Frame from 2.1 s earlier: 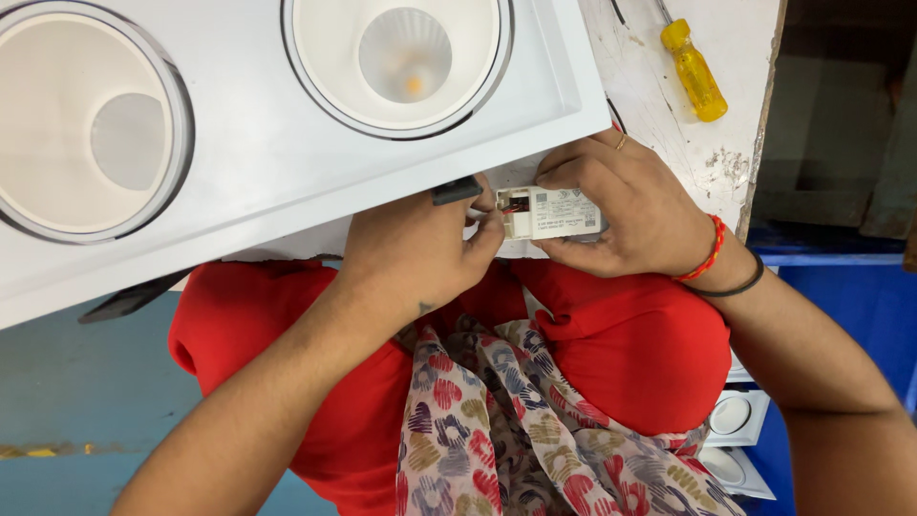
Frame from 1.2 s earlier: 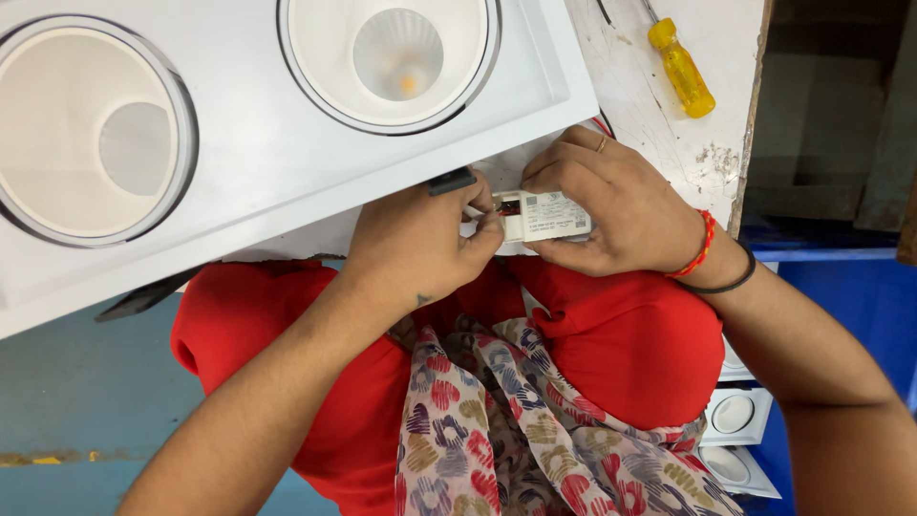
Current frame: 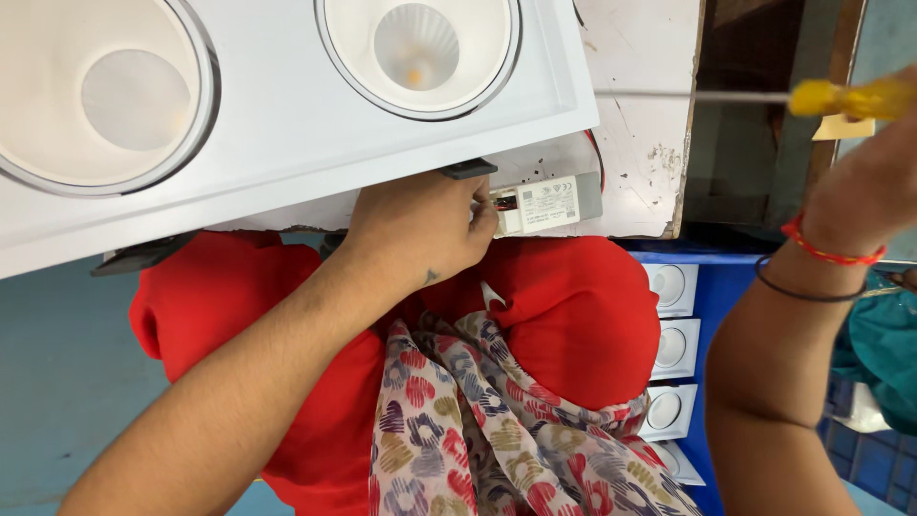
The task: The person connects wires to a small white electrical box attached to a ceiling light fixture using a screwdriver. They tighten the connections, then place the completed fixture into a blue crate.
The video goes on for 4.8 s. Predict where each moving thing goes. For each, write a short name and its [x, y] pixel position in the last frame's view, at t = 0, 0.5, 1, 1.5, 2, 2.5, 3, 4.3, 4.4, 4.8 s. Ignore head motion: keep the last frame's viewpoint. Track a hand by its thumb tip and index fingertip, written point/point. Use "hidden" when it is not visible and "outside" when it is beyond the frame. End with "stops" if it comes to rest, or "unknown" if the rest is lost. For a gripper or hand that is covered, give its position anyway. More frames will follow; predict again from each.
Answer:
yellow-handled screwdriver: [838, 99] [877, 215] [800, 196] [762, 212] [758, 217] [737, 215] [762, 215] [703, 235] [692, 237] [664, 229]
left hand: [486, 215]/[475, 205] [493, 203]/[477, 201] [501, 207]/[478, 204] [500, 208]/[477, 207] [503, 205]/[479, 209] [501, 203]/[481, 202] [506, 203]/[481, 214] [498, 212]/[488, 221] [499, 211]/[486, 224] [495, 209]/[482, 216]
right hand: [886, 81]/[862, 92] outside outside/[909, 256] [859, 237]/[892, 275] [833, 259]/[875, 281] [775, 297]/[855, 292] [821, 283]/[853, 284] [783, 321]/[812, 314] [786, 298]/[795, 314] [756, 325]/[789, 304]

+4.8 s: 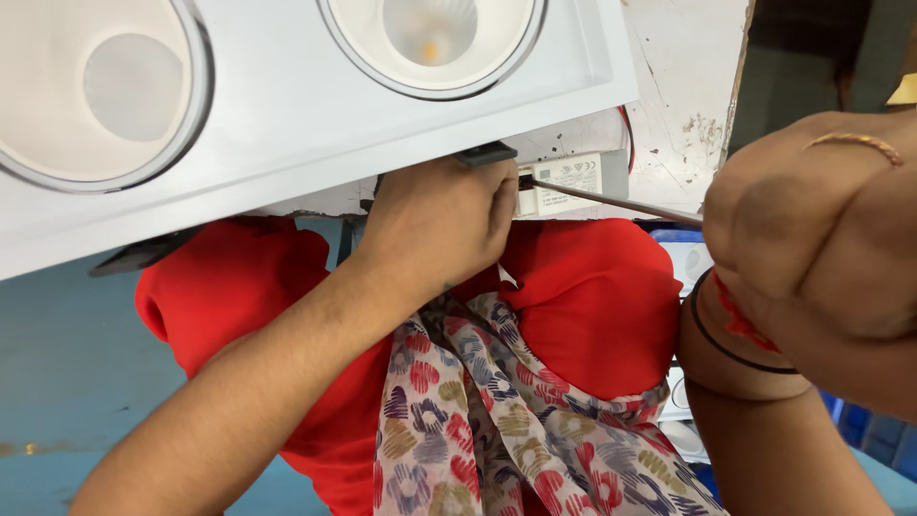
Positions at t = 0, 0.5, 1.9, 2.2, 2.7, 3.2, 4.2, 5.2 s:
small white electrical driver box: [567, 185] [556, 186] [567, 181] [574, 178] [569, 179] [566, 181] [569, 172] [554, 168]
yellow-handled screwdriver: [688, 219] [667, 219] [751, 203] [752, 207] [693, 204] [684, 208] [731, 210] [659, 186]
left hand: [509, 187]/[495, 194] [480, 201]/[495, 178] [498, 202]/[492, 164] [500, 193]/[484, 172] [507, 193]/[493, 190] [511, 192]/[500, 166] [513, 197]/[500, 192] [508, 184]/[534, 138]
right hand: [792, 329]/[834, 305] [767, 353]/[894, 321] [781, 273]/[877, 276] [757, 308]/[862, 317] [796, 312]/[857, 280] [783, 317]/[831, 295] [768, 313]/[857, 311] outside/[858, 262]

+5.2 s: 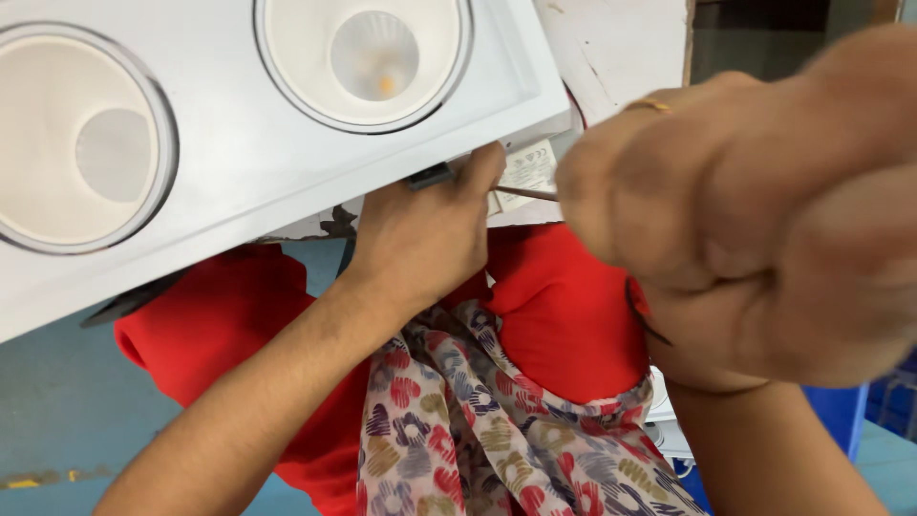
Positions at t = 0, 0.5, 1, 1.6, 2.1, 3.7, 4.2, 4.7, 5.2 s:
small white electrical driver box: [527, 173] [529, 166] [531, 180] [534, 176] [519, 166] [520, 154] [520, 154] [520, 154] [541, 154]
yellow-handled screwdriver: [545, 195] [565, 182] [717, 185] [651, 174] [720, 144] outside [617, 14] [498, 70] [498, 70]
left hand: [471, 195]/[490, 148] [472, 192]/[479, 133] [478, 215]/[457, 224] [479, 209]/[471, 191] [465, 175]/[446, 164] unknown
right hand: [776, 237]/[758, 254] [881, 130]/[741, 179] [834, 208]/[835, 189] [753, 234]/[845, 216] [870, 167]/[852, 105] outside outside [644, 58]/[689, 16] [511, 205]/[512, 137]

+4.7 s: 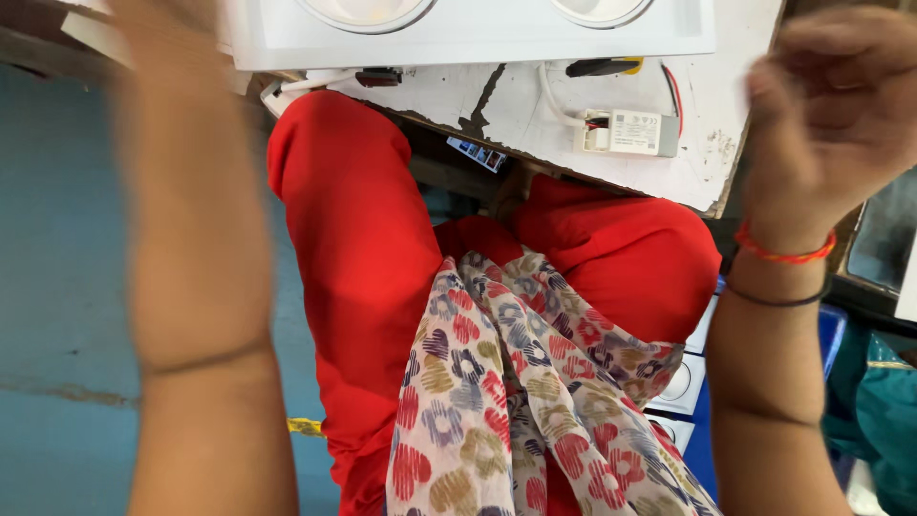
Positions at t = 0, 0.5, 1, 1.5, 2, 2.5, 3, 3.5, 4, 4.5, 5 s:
small white electrical driver box: [630, 133] [647, 140] [637, 140] [554, 155] [522, 150] [500, 140] [517, 166] [486, 167] [494, 166] [507, 170] [567, 198]
small grey terminal cover: hidden [635, 136] [605, 132] [538, 153] [495, 147] [470, 131] hidden hidden hidden hidden hidden
left hand: [586, 23]/outside [589, 141]/[593, 128] [556, 134]/[562, 122] [563, 170]/[556, 124] [503, 173]/[500, 126] [471, 158]/[474, 120] [526, 193]/[523, 167] [508, 203]/[466, 161] [503, 205]/[487, 172] [521, 195]/[510, 171] [460, 161]/[446, 147]
right hand: [768, 76]/[812, 53] [613, 172]/[638, 114] [597, 167]/[608, 121] [563, 180]/[566, 155] [519, 180]/[536, 131] [501, 163]/[510, 131] [487, 116]/[466, 110] [453, 66]/[449, 66] [462, 72]/[460, 67] [480, 86]/[489, 60] [583, 123]/[602, 110]

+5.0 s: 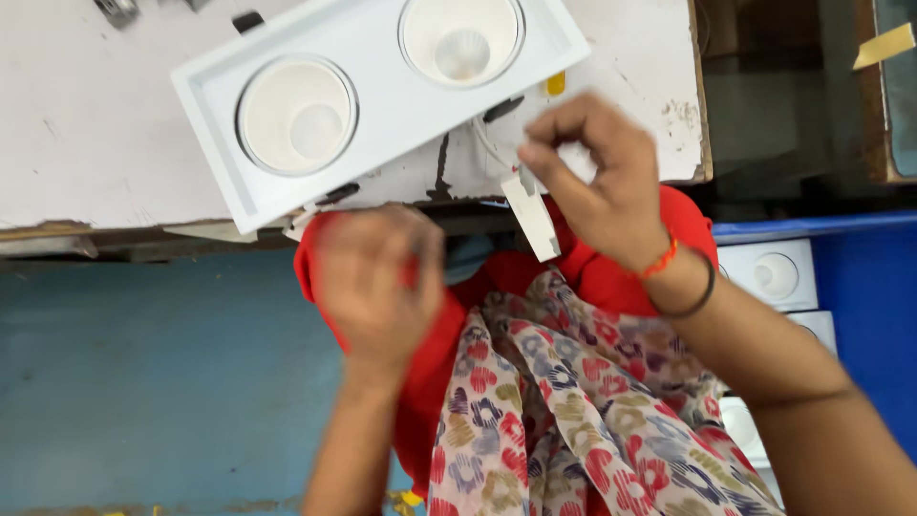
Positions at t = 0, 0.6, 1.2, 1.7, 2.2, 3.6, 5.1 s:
white twin-lamp ceiling light fixture: [380, 77] [380, 77] [480, 130] [763, 148] outside [726, 299] [785, 274]
small white electrical driver box: [532, 218] [532, 218] [563, 288] [593, 354] [670, 382] [641, 332] hidden
left hand: [429, 223]/[408, 219] [287, 311]/[259, 294] unknown
right hand: [517, 152]/[529, 134] [437, 118]/[437, 114] [379, 214]/[377, 209] [741, 229]/[820, 193] outside [737, 300]/[732, 313] [880, 378]/[882, 352]

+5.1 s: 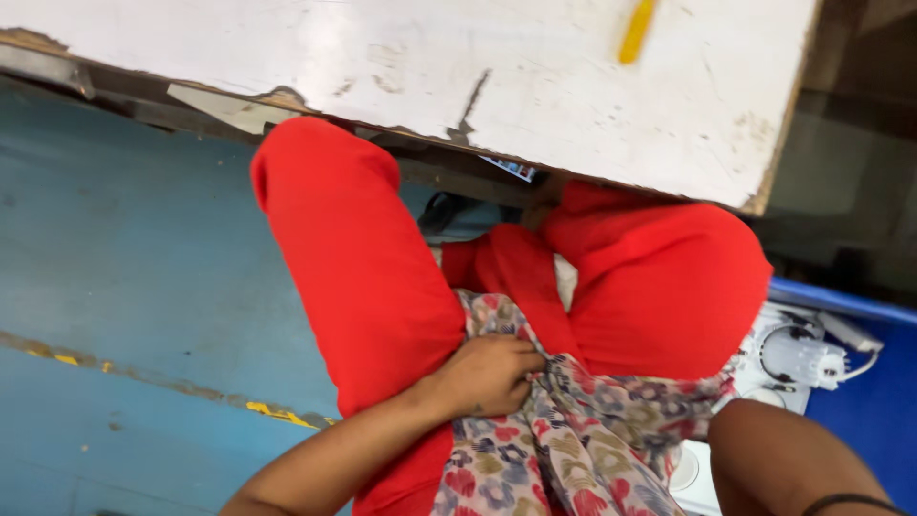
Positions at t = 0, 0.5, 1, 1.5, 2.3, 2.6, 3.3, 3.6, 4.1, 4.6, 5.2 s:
left hand: [522, 386]/[539, 369] [538, 404]/[551, 387] [540, 412]/[542, 400] [534, 416]/[544, 401] [560, 422]/[556, 403] [559, 418]/[556, 398] [554, 412]/[551, 395] [550, 404]/[549, 389] stops

